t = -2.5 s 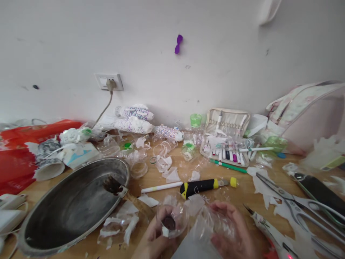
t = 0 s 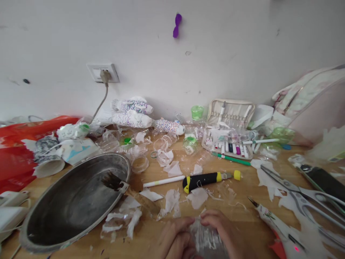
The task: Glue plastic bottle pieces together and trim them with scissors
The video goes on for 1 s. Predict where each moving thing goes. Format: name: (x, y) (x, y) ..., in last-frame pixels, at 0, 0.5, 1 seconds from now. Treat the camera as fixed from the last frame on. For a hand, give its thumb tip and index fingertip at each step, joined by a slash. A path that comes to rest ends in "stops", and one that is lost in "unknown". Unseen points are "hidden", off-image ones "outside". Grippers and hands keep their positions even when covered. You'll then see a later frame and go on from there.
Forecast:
clear plastic bottle top with dark neck: hidden (186, 238) (180, 233)

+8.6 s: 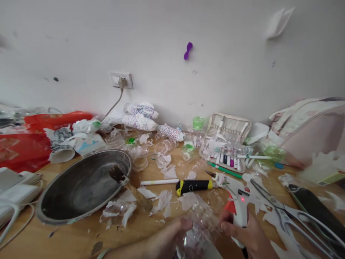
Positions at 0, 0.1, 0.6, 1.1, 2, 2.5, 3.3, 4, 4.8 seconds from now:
clear ribbed plastic bottle body: (203, 225) (203, 225) (203, 223) (202, 223) (200, 224) (193, 215) (182, 208) (187, 209) (197, 223)
clear plastic bottle top with dark neck: hidden hidden hidden hidden hidden (179, 247) (173, 242) (177, 245) hidden
white hot glue gun with red trigger: (238, 196) (241, 197) (249, 200) (248, 202) (241, 200) (245, 201) (232, 202) (232, 200) (219, 203)
left hand: (192, 222)/(202, 234) (193, 221)/(204, 234) (193, 215)/(205, 227) (193, 216)/(207, 226) (191, 208)/(205, 219) (184, 203)/(199, 225) (172, 194)/(193, 204) (176, 196)/(194, 207) (196, 242)/(191, 210)
right hand: (221, 221)/(224, 220) (220, 218)/(226, 222) (222, 215)/(229, 221) (221, 217)/(228, 219) (219, 220)/(226, 225) (228, 210)/(226, 207) (217, 218)/(223, 231) (227, 212)/(226, 227) (219, 218)/(212, 220)

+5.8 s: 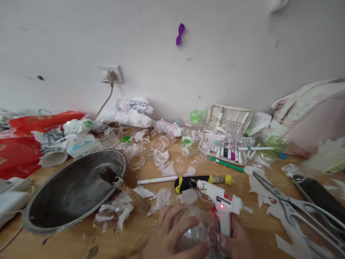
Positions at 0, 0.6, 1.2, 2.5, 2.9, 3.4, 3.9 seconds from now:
clear ribbed plastic bottle body: (199, 232) (199, 233) (200, 226) (203, 222) (202, 222) (203, 224) (190, 207)
white hot glue gun with red trigger: (221, 202) (225, 201) (226, 198) (229, 198) (229, 198) (229, 198) (234, 197)
left hand: (196, 246)/(206, 248) outside/(194, 211) (193, 233)/(206, 213) (197, 239)/(207, 210) (198, 239)/(208, 214) (197, 245)/(209, 213) (184, 213)/(197, 212)
right hand: (207, 228)/(213, 216) (217, 210)/(216, 216) (216, 222)/(214, 208) (219, 222)/(216, 207) (219, 222)/(216, 209) (216, 220)/(217, 214) (224, 209)/(218, 209)

